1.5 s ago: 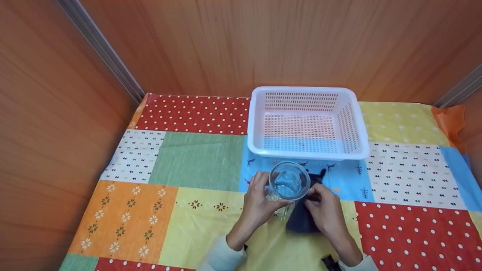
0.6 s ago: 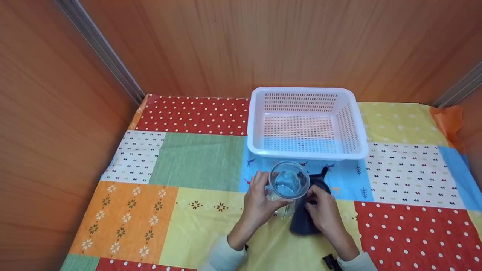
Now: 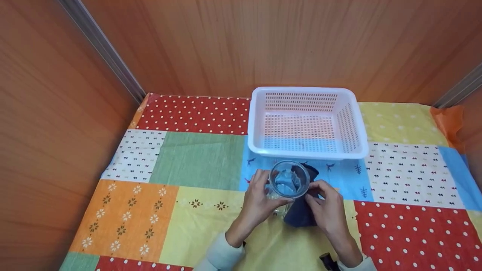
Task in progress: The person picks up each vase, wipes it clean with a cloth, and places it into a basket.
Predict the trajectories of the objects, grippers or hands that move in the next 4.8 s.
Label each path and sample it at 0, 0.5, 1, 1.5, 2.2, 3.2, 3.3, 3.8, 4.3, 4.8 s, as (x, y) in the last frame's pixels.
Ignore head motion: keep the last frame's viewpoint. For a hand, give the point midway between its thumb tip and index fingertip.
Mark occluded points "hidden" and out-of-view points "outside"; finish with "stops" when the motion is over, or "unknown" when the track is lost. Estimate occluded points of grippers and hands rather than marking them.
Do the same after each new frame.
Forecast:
right hand: (302, 192) (300, 197) (298, 195) (300, 197) (301, 202) (302, 202) (302, 201) (303, 192) (303, 198) (302, 192)

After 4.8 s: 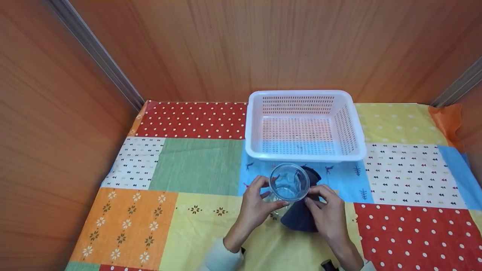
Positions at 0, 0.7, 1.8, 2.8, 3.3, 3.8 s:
right hand: (301, 196) (303, 205) (303, 203) (302, 198) (304, 205) (303, 202)

